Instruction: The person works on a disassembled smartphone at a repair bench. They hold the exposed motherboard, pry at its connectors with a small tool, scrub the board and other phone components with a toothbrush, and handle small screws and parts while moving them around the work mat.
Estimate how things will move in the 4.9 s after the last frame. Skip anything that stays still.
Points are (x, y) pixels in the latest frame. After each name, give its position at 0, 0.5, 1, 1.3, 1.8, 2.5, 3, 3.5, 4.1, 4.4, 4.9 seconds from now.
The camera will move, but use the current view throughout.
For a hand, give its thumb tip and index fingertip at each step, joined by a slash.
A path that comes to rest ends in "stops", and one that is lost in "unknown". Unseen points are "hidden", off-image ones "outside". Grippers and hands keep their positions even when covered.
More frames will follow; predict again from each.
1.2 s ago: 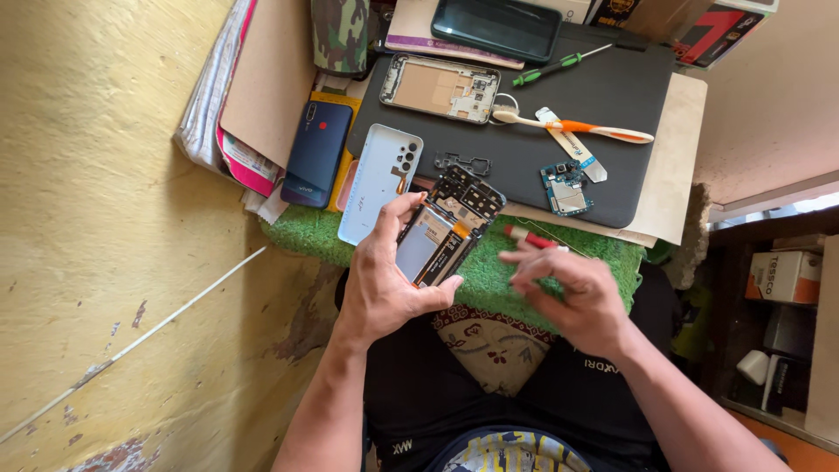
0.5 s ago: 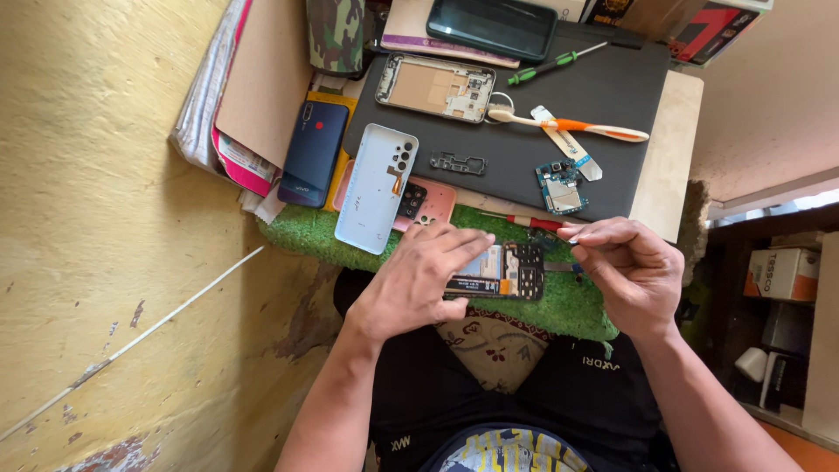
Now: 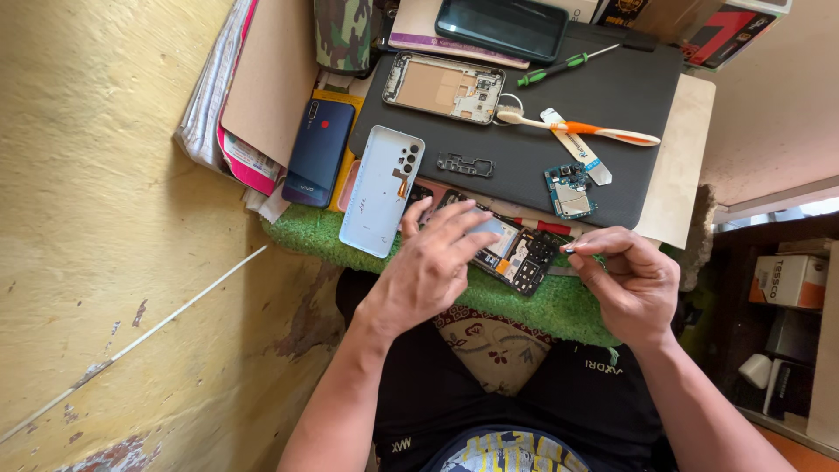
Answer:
tiny dark phone component: (568, 248) (550, 259) (545, 277) (551, 292) (563, 301) (566, 319) (563, 323) (565, 326) (547, 308) (548, 306) (554, 313)
metal pry blade with blue grip: (562, 271) (562, 271) (562, 271) (562, 271) (562, 271) (562, 271) (562, 271) (562, 271) (562, 271) (562, 271) (566, 293)
left hand: (460, 262)/(494, 234) (545, 272)/(543, 247) (540, 284)/(538, 268) (542, 292)/(541, 281) (552, 305)/(549, 288) (555, 324)/(552, 304) (556, 327)/(551, 308) (558, 325)/(555, 309) (545, 311)/(541, 298) (544, 306)/(540, 296) (547, 314)/(548, 304)
right hand: (578, 258)/(580, 250) (568, 268)/(572, 254) (557, 289)/(559, 275) (562, 305)/(566, 284) (574, 314)/(579, 298) (575, 334)/(580, 315) (571, 334)/(576, 328) (570, 337)/(577, 327) (652, 273)/(652, 272) (591, 288)/(595, 273) (611, 265)/(618, 258)

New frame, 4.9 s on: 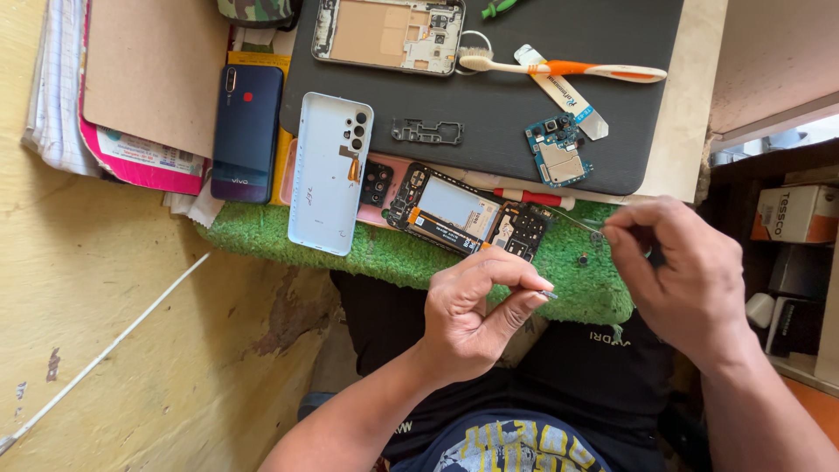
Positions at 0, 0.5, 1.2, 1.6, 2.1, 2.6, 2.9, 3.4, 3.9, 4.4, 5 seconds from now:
metal pry blade with blue grip: (563, 272) (568, 297) (570, 304) (571, 306) (568, 306) (568, 306) (568, 305) (568, 305) (567, 306) (585, 301) (600, 301)
right hand: (610, 227)/(617, 218) (585, 290)/(581, 281) (588, 280)/(579, 282) (585, 279)/(585, 281) (582, 279)/(581, 281) (581, 281)/(580, 283) (582, 276)/(580, 277) (584, 275)/(579, 279) (582, 276)/(578, 280) (595, 272)/(601, 280) (570, 296)/(577, 289)

